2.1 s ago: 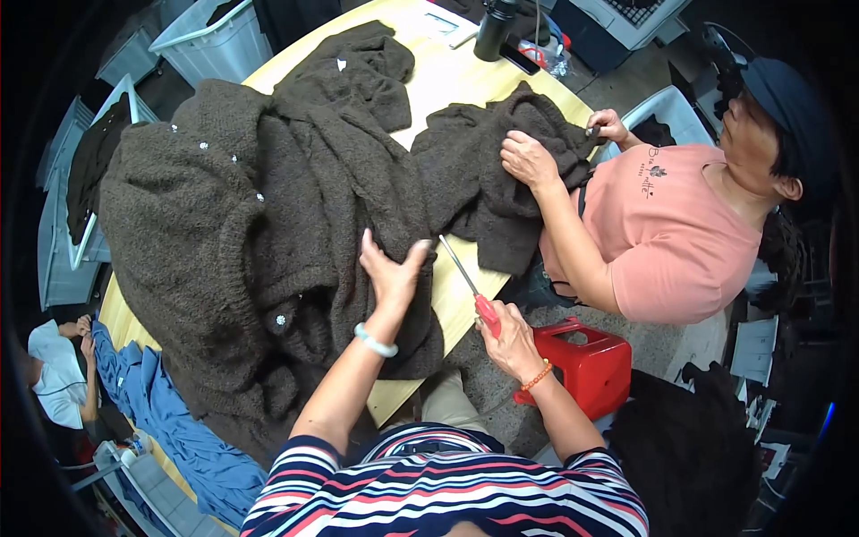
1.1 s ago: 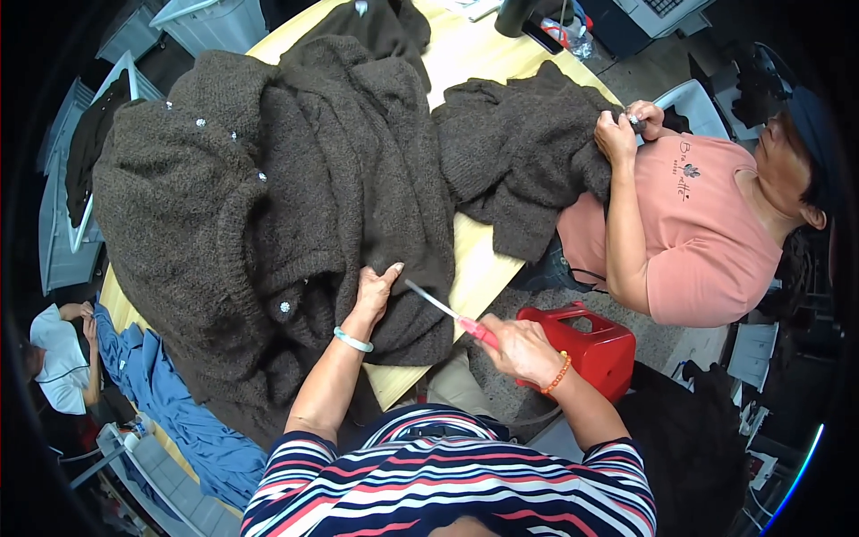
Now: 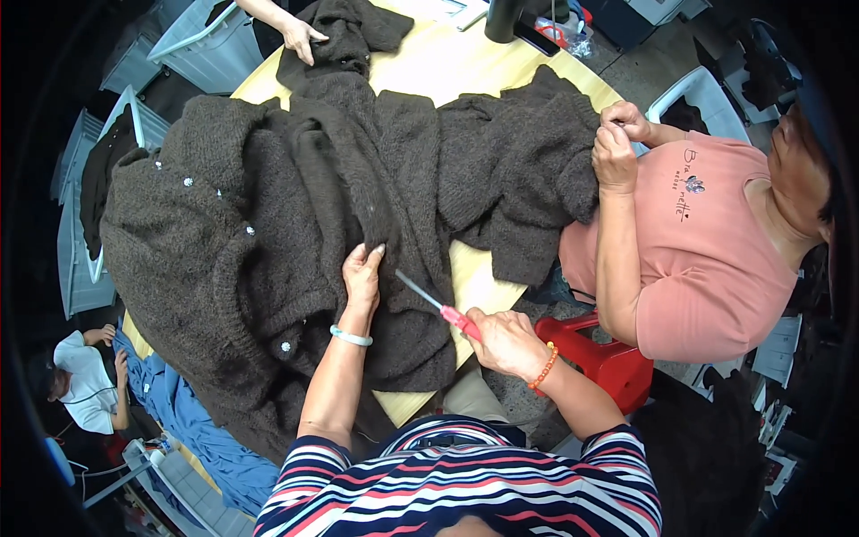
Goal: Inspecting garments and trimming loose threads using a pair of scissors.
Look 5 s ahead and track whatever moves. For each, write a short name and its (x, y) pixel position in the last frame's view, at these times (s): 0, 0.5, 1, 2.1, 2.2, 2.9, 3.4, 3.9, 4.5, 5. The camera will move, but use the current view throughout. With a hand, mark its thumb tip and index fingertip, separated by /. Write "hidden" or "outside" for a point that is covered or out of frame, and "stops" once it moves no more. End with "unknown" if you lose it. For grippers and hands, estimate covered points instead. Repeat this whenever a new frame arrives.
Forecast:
red-handled thread trimming tool: (450, 314) (449, 281) (430, 275) (376, 266) (344, 227) (495, 199) (457, 197) (357, 145) (517, 194) (498, 275)
dark brown buttoned knit cardigan: (383, 222) (372, 215) (380, 208) (375, 238) (379, 227) (404, 221) (394, 207) (393, 218) (424, 184) (426, 176)
left hand: (381, 246)/(383, 238) (365, 211)/(363, 205) (371, 226)/(369, 221) (373, 347)/(357, 337) (400, 349)/(400, 342) (408, 314)/(379, 296) (457, 335)/(456, 323) (461, 361)/(457, 349) (459, 277)/(437, 252) (383, 203)/(401, 184)
right hand: (471, 330)/(476, 318) (466, 305)/(468, 288) (457, 292)/(464, 283) (375, 303)/(395, 282) (350, 265)/(368, 246) (488, 225)/(491, 214) (443, 238)/(465, 216) (378, 186)/(387, 172) (506, 208)/(523, 207) (488, 296)/(501, 280)

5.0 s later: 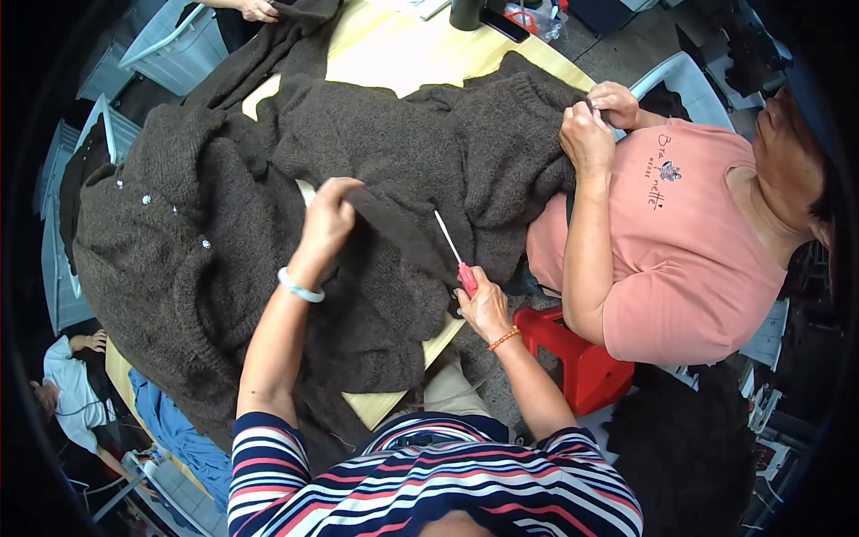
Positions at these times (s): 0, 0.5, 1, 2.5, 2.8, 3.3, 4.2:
red-handled thread trimming tool: (464, 271) (465, 239) (472, 262) (479, 282) (480, 278) (448, 267) (523, 327)
dark brown buttoned knit cardigan: (383, 175) (373, 165) (368, 177) (373, 168) (368, 159) (360, 161) (377, 180)
left hand: (340, 204)/(358, 183) (359, 81)/(351, 38) (341, 235)/(301, 218) (425, 216)/(416, 174) (431, 191)/(403, 155) (387, 223)/(379, 198) (435, 281)/(439, 255)
right hand: (455, 294)/(468, 277) (452, 262)/(453, 245) (462, 274)/(466, 270) (478, 302)/(478, 280) (477, 300)/(481, 277) (458, 289)/(464, 274) (526, 348)/(532, 327)

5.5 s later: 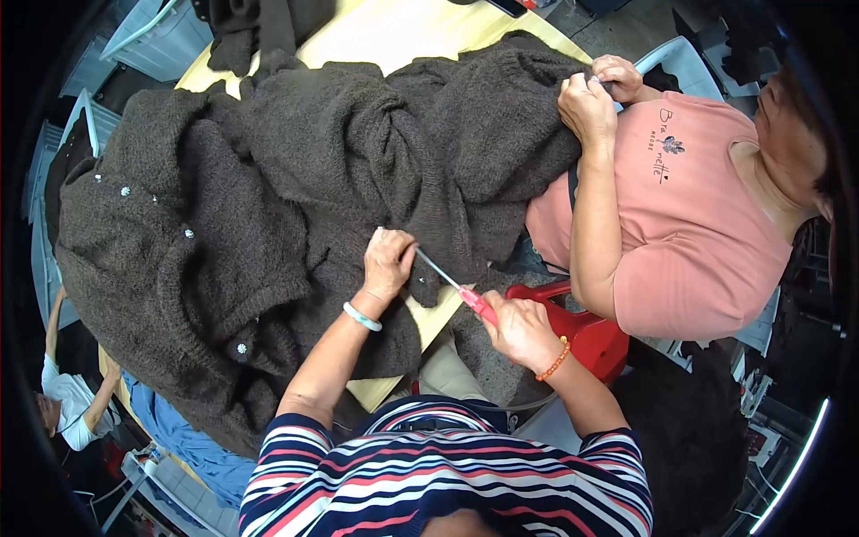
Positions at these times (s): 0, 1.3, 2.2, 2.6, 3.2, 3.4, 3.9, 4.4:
red-handled thread trimming tool: (468, 297) (488, 326) (495, 312) (498, 290) (484, 284) (482, 277) (493, 283) (493, 254)
left hand: (412, 245)/(411, 238) (425, 296)/(424, 278) (413, 271)/(424, 256) (407, 184)/(413, 184) (421, 211)/(417, 202) (423, 208)/(417, 216) (425, 189)/(400, 180) (433, 183)/(426, 183)
right hand: (486, 316)/(492, 303) (505, 346)/(511, 336) (508, 332)/(511, 316) (507, 316)/(511, 298) (496, 308)/(502, 292) (494, 304)/(503, 290) (504, 304)/(512, 295) (501, 281)/(510, 273)

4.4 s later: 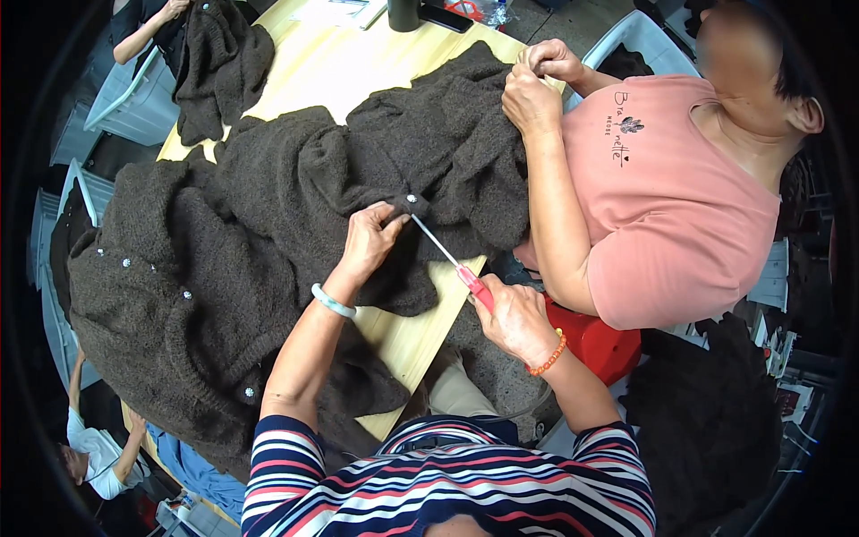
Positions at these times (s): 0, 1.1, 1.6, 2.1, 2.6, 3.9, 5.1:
red-handled thread trimming tool: (466, 274) (466, 298) (465, 309) (448, 313) (435, 310) (274, 382) (259, 327)
dark brown buttoned knit cardigan: (315, 199) (325, 201) (320, 203) (304, 188) (302, 184) (397, 128) (397, 128)
dark brown buttoned knit cardigan: (161, 289) (161, 289) (161, 289) (161, 289) (161, 289) (151, 318) (150, 295)
left hand: (399, 215)/(394, 216) (395, 272)/(398, 247) (371, 233)/(373, 241) (370, 236)/(375, 237) (311, 186)/(289, 194) (205, 371)/(196, 359) (177, 295)/(162, 291)
right hand: (478, 299)/(486, 290) (475, 317)/(481, 306) (477, 331)/(486, 318) (467, 336)/(474, 325) (459, 324)/(461, 313) (303, 399)/(303, 382) (281, 341)/(278, 325)

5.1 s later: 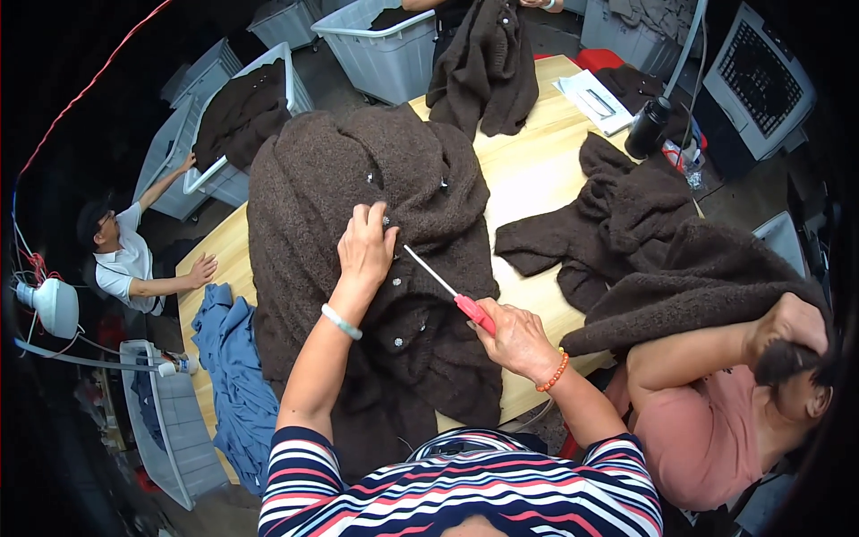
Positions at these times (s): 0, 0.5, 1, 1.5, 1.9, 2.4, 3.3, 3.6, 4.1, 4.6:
red-handled thread trimming tool: (464, 303) (448, 292) (455, 271) (429, 250) (482, 262) (482, 289) (427, 329) (421, 334) (402, 393) (384, 390)
dark brown buttoned knit cardigan: (362, 208) (362, 205) (373, 203) (373, 201) (373, 198) (307, 256) (311, 257) (294, 270) (313, 267) (303, 266)
left hand: (390, 229)/(381, 216) (376, 229)/(373, 224) (374, 183)/(367, 176) (360, 195)/(361, 192) (399, 256)/(384, 208) (194, 295)/(191, 282) (278, 328)/(270, 326) (279, 342)/(287, 326) (339, 349)/(341, 347) (292, 348)/(299, 348)
right hand: (475, 324)/(480, 312) (461, 312)/(470, 304) (469, 291)/(476, 285) (443, 270)/(452, 264) (486, 283)/(490, 272) (485, 310)/(493, 303) (436, 349)/(436, 336) (430, 355)/(430, 341) (426, 407)/(421, 392) (403, 402)/(398, 388)

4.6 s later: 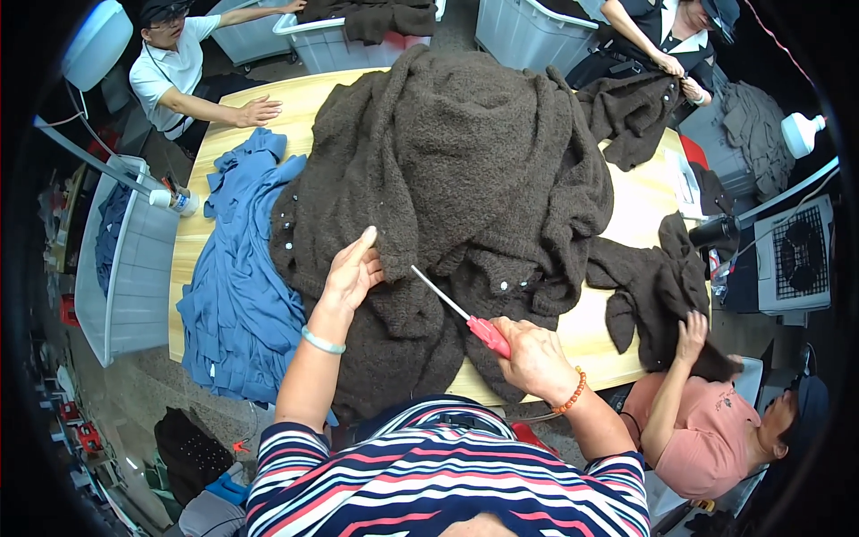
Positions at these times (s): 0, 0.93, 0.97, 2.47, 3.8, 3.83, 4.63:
red-handled thread trimming tool: (478, 326) (457, 301) (458, 300) (453, 301) (480, 292) (486, 286) (487, 296)
dark brown buttoned knit cardigan: (443, 161) (435, 161) (434, 159) (430, 154) (411, 162) (416, 158) (396, 164)
left hand: (373, 236)/(380, 240) (387, 252)/(387, 250) (386, 249)/(385, 249) (380, 245)/(379, 236) (364, 177)/(365, 163) (377, 181)/(374, 164) (296, 242)/(278, 233)
right hand: (494, 346)/(496, 330) (479, 324)/(479, 307) (481, 322)/(481, 307) (477, 322)/(478, 305) (493, 313)/(488, 294) (495, 309)/(491, 291) (499, 318)/(499, 304)

